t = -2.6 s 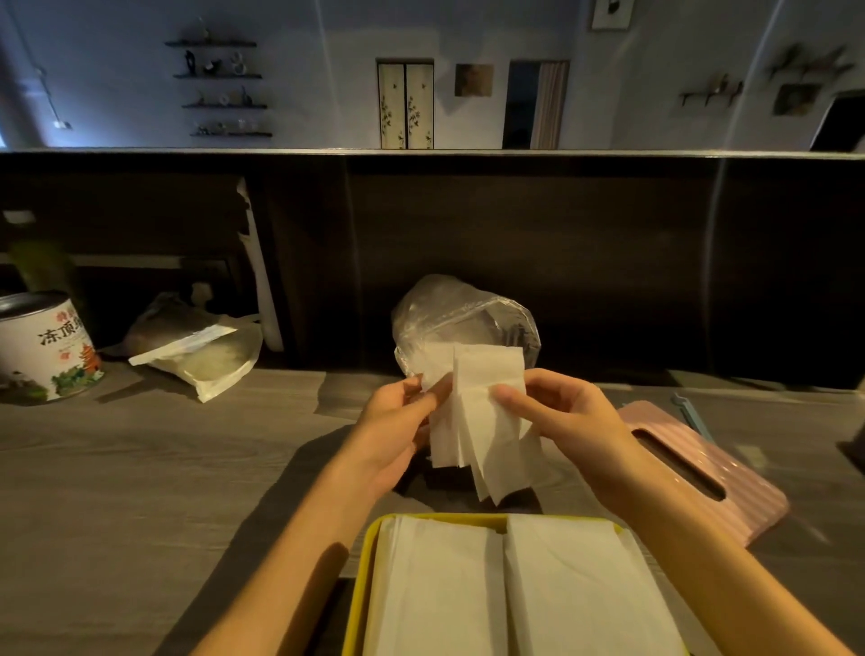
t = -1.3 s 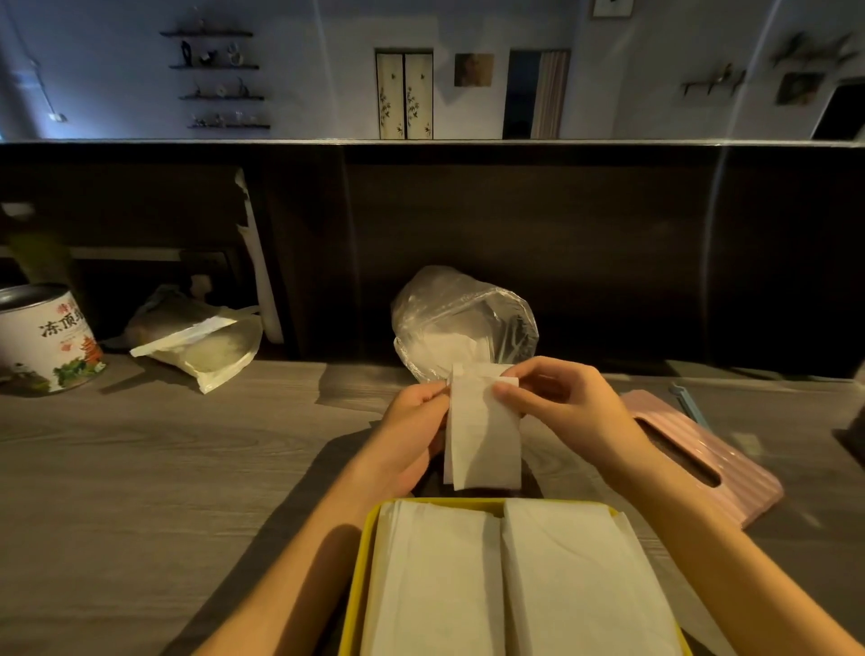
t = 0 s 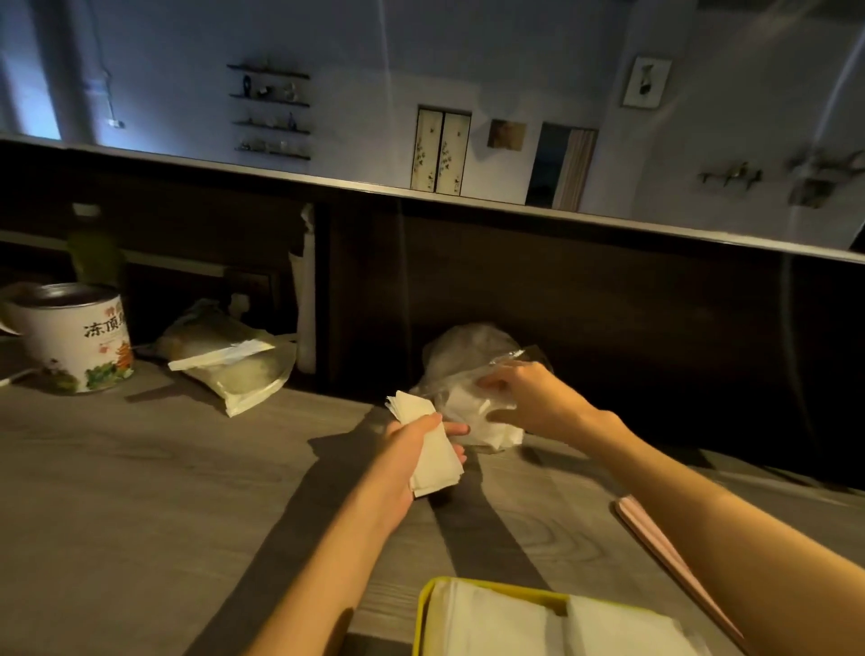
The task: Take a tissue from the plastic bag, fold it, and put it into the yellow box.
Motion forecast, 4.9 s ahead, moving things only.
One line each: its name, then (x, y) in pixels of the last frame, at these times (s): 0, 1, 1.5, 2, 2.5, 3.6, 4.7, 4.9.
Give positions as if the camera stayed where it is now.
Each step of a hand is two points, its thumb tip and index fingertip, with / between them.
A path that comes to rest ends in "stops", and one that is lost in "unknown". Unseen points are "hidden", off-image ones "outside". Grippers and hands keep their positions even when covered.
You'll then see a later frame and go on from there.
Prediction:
stack of white tissues: (427, 446) (416, 438) (496, 514) (498, 498) (526, 499) (519, 502) (531, 498) (531, 510)
fanned bunch of white tissues: (484, 413) (526, 413) (538, 445) (569, 437) hidden hidden hidden hidden
left hand: (441, 420)/(451, 425) (440, 397)/(454, 412) (501, 425)/(526, 443) (516, 446)/(537, 456) (501, 424)/(548, 461) (547, 498)/(546, 483) (510, 428)/(548, 465) (526, 439)/(566, 472)
right hand: (488, 419)/(477, 381) (532, 413)/(539, 387) (556, 430)/(552, 414) (604, 417)/(589, 407) (564, 441)/(556, 431) (557, 439)/(540, 421) (571, 432)/(554, 428) (546, 449)/(539, 428)

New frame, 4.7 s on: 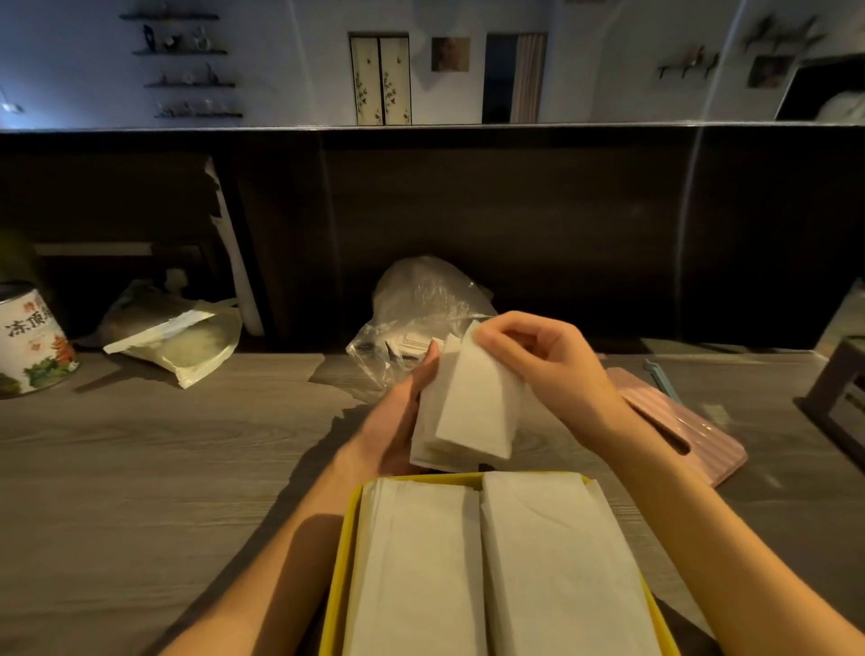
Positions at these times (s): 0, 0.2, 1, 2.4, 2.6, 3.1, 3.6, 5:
stack of white tissues: (464, 403) (465, 414) (467, 416) (440, 414) (462, 404) (464, 399) (450, 394) (462, 413)
left hand: (439, 345)/(483, 373) (451, 352)/(498, 376) (444, 342)/(495, 370) (458, 379)/(468, 382) (473, 362)/(486, 384) (437, 345)/(462, 374) (421, 349)/(451, 352) (423, 340)/(488, 369)
right hand: (487, 336)/(474, 336) (470, 357)/(464, 339) (475, 359)/(470, 348) (557, 290)/(530, 287) (501, 330)/(478, 330) (480, 369)/(491, 336) (511, 329)/(493, 323) (467, 368)/(466, 357)

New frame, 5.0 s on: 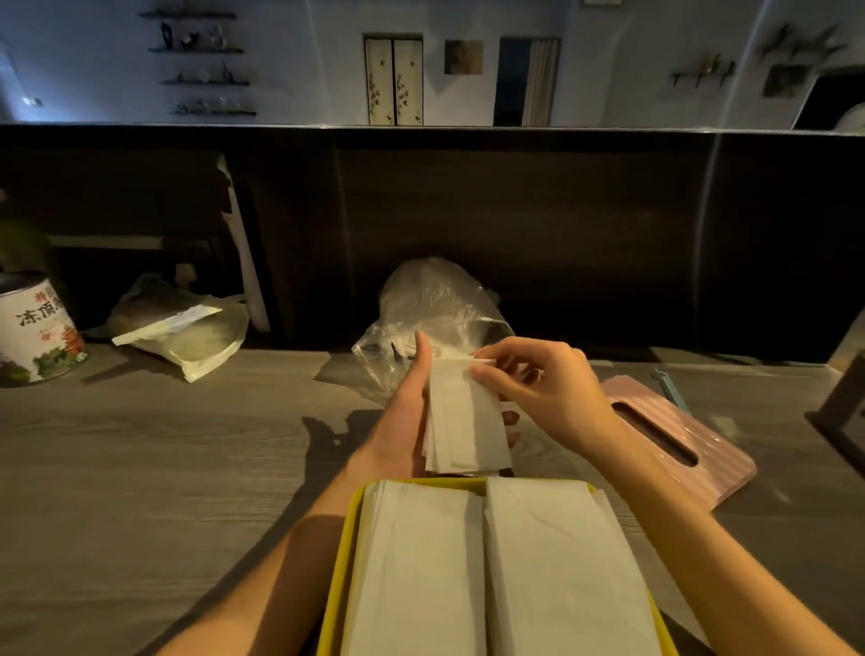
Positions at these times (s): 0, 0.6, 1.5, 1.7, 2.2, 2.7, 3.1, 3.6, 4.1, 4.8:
stack of white tissues: (466, 417) (456, 387) (464, 405) (465, 405) (454, 399) (451, 403) (452, 382) (428, 548) (425, 582) (418, 591)
left hand: (430, 341)/(494, 373) (446, 391)/(440, 360) (440, 357)/(439, 378) (441, 358)/(446, 377) (425, 346)/(435, 364) (459, 401)/(443, 368) (436, 380)/(427, 348) (436, 554)/(394, 437) (438, 556)/(424, 432) outside/(454, 510)
right hand: (472, 371)/(472, 360) (479, 384)/(484, 368) (451, 420)/(475, 372) (449, 420)/(465, 366) (449, 402)/(473, 340) (471, 409)/(468, 363) (481, 376)/(479, 344) (415, 437)/(426, 413) (446, 459)/(459, 410) outside/(507, 500)

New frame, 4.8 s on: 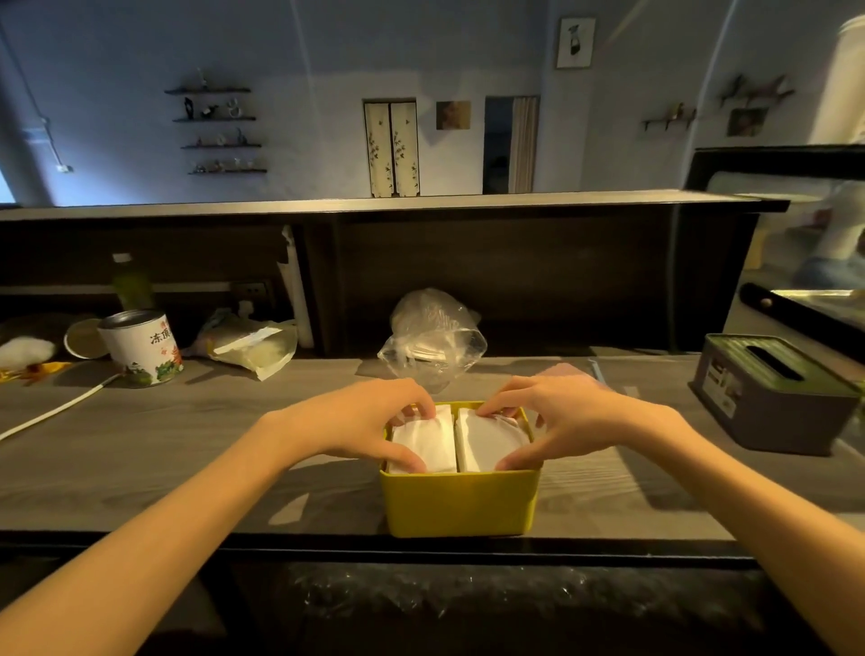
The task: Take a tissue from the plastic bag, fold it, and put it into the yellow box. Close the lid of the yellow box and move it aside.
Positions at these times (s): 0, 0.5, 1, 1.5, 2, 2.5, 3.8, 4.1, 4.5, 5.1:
pink slotted lid: (565, 376) (565, 376) (557, 399) (458, 333) (456, 354) (463, 432) (462, 436) stops
left hand: (427, 467)/(441, 413) (427, 427)/(440, 396) (405, 396)/(414, 386) (414, 339)/(433, 309) (420, 332)/(419, 324) (456, 405)/(440, 392) (447, 426)/(453, 389) (453, 425)/(454, 391) (455, 393)/(457, 389) (455, 399)/(458, 403)
right hand: (489, 467)/(469, 409) (536, 383)/(542, 369) (566, 429)/(573, 404) (494, 359)/(477, 313) (482, 408)/(459, 299) (492, 466)/(463, 384) (482, 426)/(474, 397) (487, 429)/(482, 391) (489, 428)/(483, 393) (478, 495)/(465, 392)

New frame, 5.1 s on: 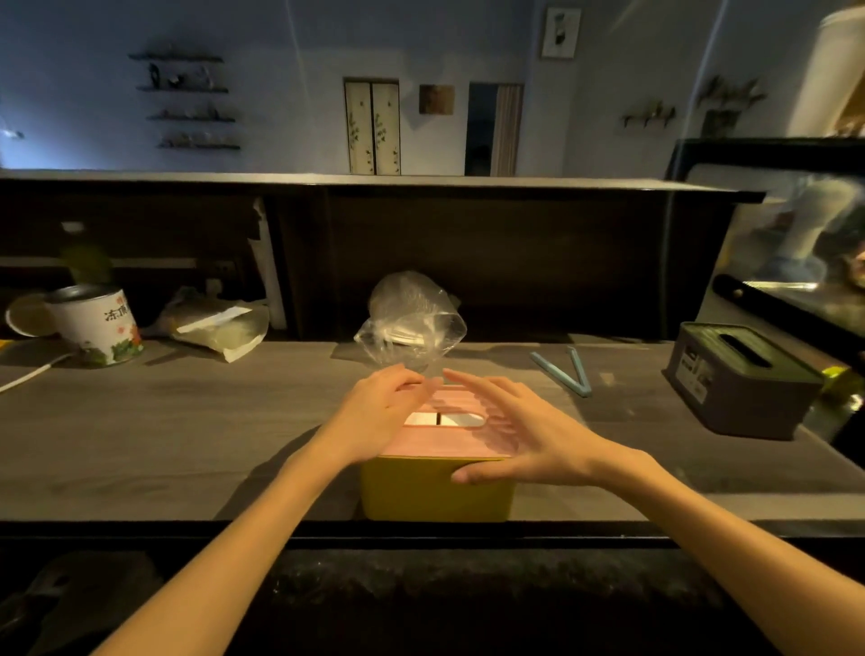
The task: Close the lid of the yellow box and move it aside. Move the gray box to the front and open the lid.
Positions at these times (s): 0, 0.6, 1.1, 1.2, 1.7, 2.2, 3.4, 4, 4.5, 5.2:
yellow box: (437, 471) (583, 391) (653, 382) (651, 384) (640, 368) stops
pink slotted lid: (441, 421) (584, 347) (657, 343) (658, 344) (641, 329) stops
gray box with label: (741, 387) (741, 387) (741, 387) (741, 387) (741, 387) (759, 384) (454, 440) (450, 434) (451, 433) (455, 424)
green slotted lid: (747, 352) (747, 352) (747, 352) (747, 352) (747, 352) (769, 351) (445, 393) (438, 388) (452, 385) (466, 314)
left hand: (434, 379)/(437, 385) (523, 341)/(500, 328) (655, 344)/(637, 322) (648, 343)/(634, 322) (637, 348)/(639, 335) (633, 359)/(607, 321) (428, 460)/(405, 372) (428, 451)/(400, 361) stops
right hand: (457, 477)/(445, 372) (586, 370)/(603, 327) (645, 384)/(672, 342) (644, 381)/(672, 341) (659, 367)/(677, 324) (752, 382)/(763, 335) (412, 427)/(421, 391) (404, 413)/(412, 387) (392, 399)/(413, 411) (412, 319)/(430, 336)

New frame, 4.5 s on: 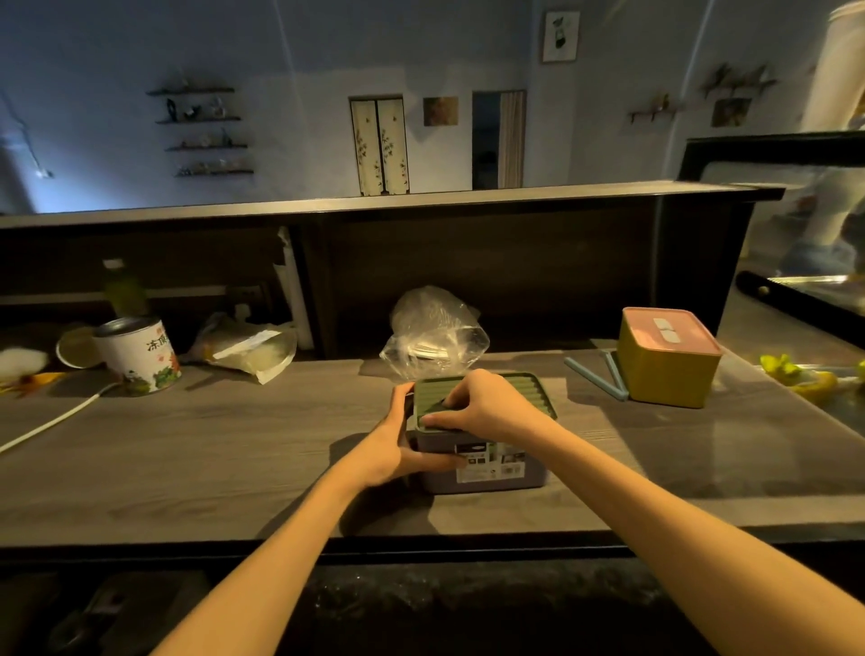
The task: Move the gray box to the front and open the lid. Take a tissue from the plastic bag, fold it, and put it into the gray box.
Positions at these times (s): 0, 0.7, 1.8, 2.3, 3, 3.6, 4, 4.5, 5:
clear plastic bag of tissues: (434, 334) (434, 334) (434, 334) (435, 336) (433, 357) (440, 339) stops
green slotted lid: (482, 402) (493, 335) (575, 414) (567, 393) stops
left hand: (456, 461)/(420, 379) (458, 459)/(422, 381) (379, 371)/(376, 362) (385, 353)/(399, 341) (368, 333)/(378, 354) (397, 316)/(397, 308) (384, 310)/(390, 298) (381, 308)/(386, 294) (388, 310)/(388, 295)
right hand: (423, 417)/(444, 427) (440, 340)/(458, 354) (541, 379)/(556, 366) (476, 338)/(467, 314) (469, 335)/(484, 344) (482, 301)/(467, 321) (489, 299)/(474, 307) (488, 289)/(469, 296) (494, 293)/(473, 299)

